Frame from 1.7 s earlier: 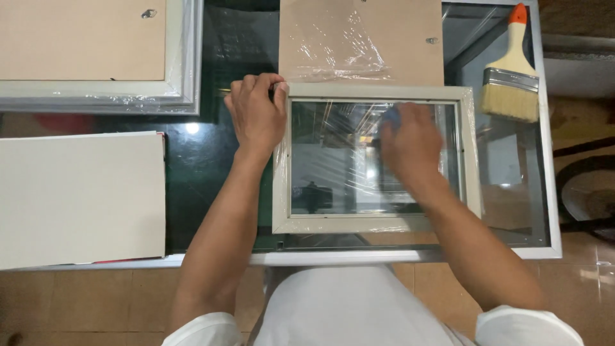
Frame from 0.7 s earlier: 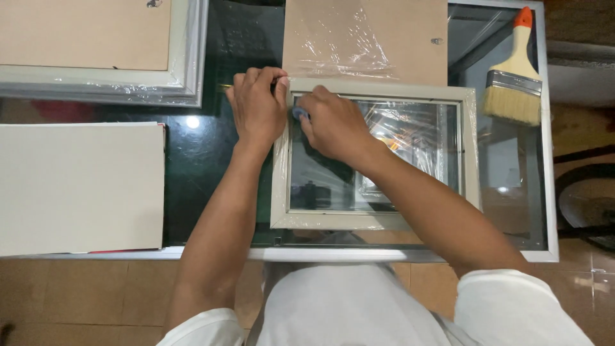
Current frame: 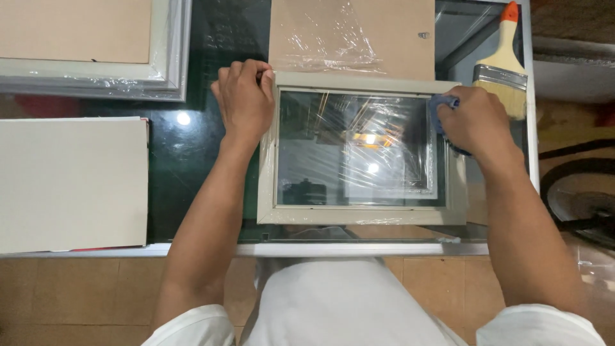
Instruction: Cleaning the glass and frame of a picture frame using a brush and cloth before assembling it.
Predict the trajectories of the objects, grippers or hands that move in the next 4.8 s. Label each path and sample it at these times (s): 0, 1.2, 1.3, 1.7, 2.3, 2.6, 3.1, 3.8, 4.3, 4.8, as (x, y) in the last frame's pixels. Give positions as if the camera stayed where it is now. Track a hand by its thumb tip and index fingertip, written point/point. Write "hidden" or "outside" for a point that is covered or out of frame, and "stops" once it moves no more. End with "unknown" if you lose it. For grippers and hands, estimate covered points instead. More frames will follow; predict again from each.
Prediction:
blue cleaning cloth: (441, 111) (433, 154) (413, 141) (342, 121) (300, 112) (431, 117) (336, 111) (307, 109) (321, 120) (421, 118)
left hand: (268, 74)/(267, 71) (271, 75)/(271, 74) (270, 76)/(270, 74) (276, 77)/(275, 75) (280, 84)/(275, 79) (278, 81)/(276, 77) stops
right hand: (448, 111)/(444, 108) (432, 157)/(439, 144) (407, 152)/(419, 138) (342, 136)/(346, 118) (293, 130)/(298, 115) (426, 123)/(442, 117) (335, 128)/(341, 109) (307, 132)/(305, 109) (320, 141)/(318, 114) (420, 128)/(424, 106)

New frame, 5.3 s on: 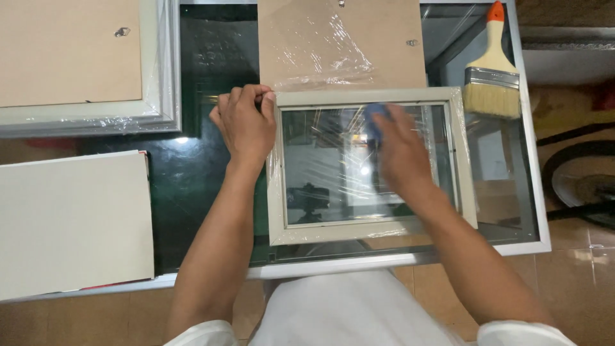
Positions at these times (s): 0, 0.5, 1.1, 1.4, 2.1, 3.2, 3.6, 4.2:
blue cleaning cloth: (377, 118) (294, 125) (304, 128) (381, 120) (388, 118) (287, 153) (436, 145) (433, 138)
right hand: (386, 137)/(374, 115) (295, 153)/(281, 129) (295, 164)/(296, 133) (385, 146)/(373, 119) (387, 151)/(381, 118) (279, 201)/(279, 159) (419, 172)/(437, 140) (422, 168)/(438, 131)

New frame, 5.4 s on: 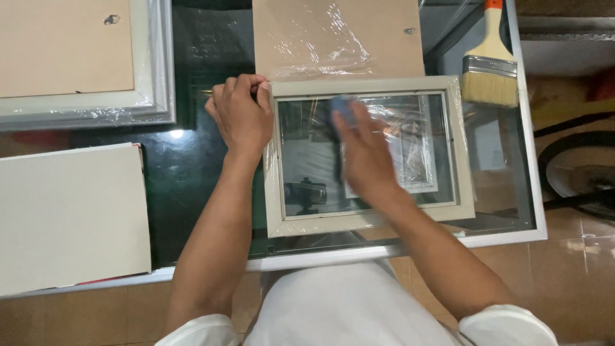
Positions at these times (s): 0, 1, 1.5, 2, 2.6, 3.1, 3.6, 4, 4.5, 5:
blue cleaning cloth: (343, 110) (304, 201) (303, 168) (318, 122) (354, 116) (402, 106) (429, 124) (412, 151) (366, 119) (401, 118)
right hand: (348, 142)/(335, 114) (340, 220)/(307, 216) (338, 176)/(304, 182) (350, 134)/(318, 136) (378, 142)/(352, 132) (411, 130)/(397, 108) (437, 132)/(428, 107) (419, 140)/(423, 112) (360, 128)/(370, 100) (411, 130)/(404, 100)

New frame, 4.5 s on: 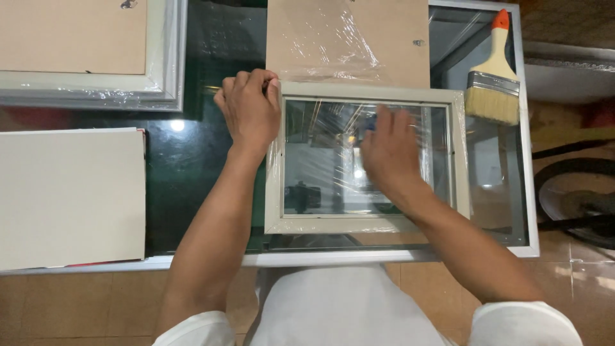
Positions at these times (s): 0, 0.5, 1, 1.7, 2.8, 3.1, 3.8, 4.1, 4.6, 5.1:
blue cleaning cloth: (373, 125) (407, 127) (436, 201) (393, 188) (347, 156) (346, 132) (294, 144) (297, 183) (430, 121) (396, 195)
right hand: (366, 133)/(378, 106) (416, 139)/(411, 110) (450, 214)/(431, 196) (403, 203)/(386, 182) (353, 165)/(340, 147) (354, 137)/(340, 121) (297, 151)/(291, 131) (302, 190)/(291, 170) (438, 129)/(431, 112) (401, 205)/(389, 190)

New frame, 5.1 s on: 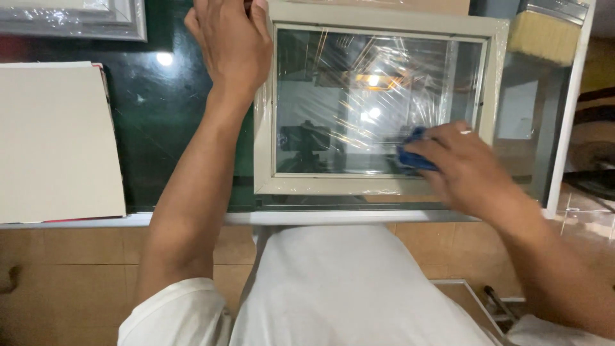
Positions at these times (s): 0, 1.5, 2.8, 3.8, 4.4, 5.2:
blue cleaning cloth: (416, 154) (329, 100) (291, 102) (458, 164) (451, 139) (461, 114)
left hand: (256, 0)/(259, 1) outside outside outside/(254, 2) (247, 10)/(253, 23) unknown
right hand: (420, 165)/(408, 146) (343, 109)/(322, 93) (292, 113)/(293, 94) (459, 173)/(449, 154) (453, 151)/(437, 130) (460, 127)/(450, 105)

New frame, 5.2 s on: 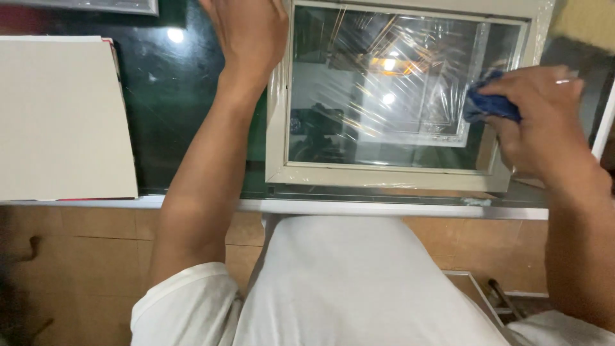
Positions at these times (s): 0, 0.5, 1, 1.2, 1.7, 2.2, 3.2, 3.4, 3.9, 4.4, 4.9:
blue cleaning cloth: (490, 102) (343, 82) (309, 68) (361, 57) (332, 31) (308, 130) (336, 74) (343, 149) (363, 128) (386, 41) (424, 7)
right hand: (488, 117)/(478, 93) (366, 85)/(341, 71) (340, 70)/(313, 56) (386, 61)/(361, 46) (336, 34)/(336, 10) (308, 130)/(314, 113) (333, 79)/(348, 59) (340, 147)/(350, 126) (359, 125)/(373, 110) (382, 46)/(401, 33) (416, 16)/(433, 5)

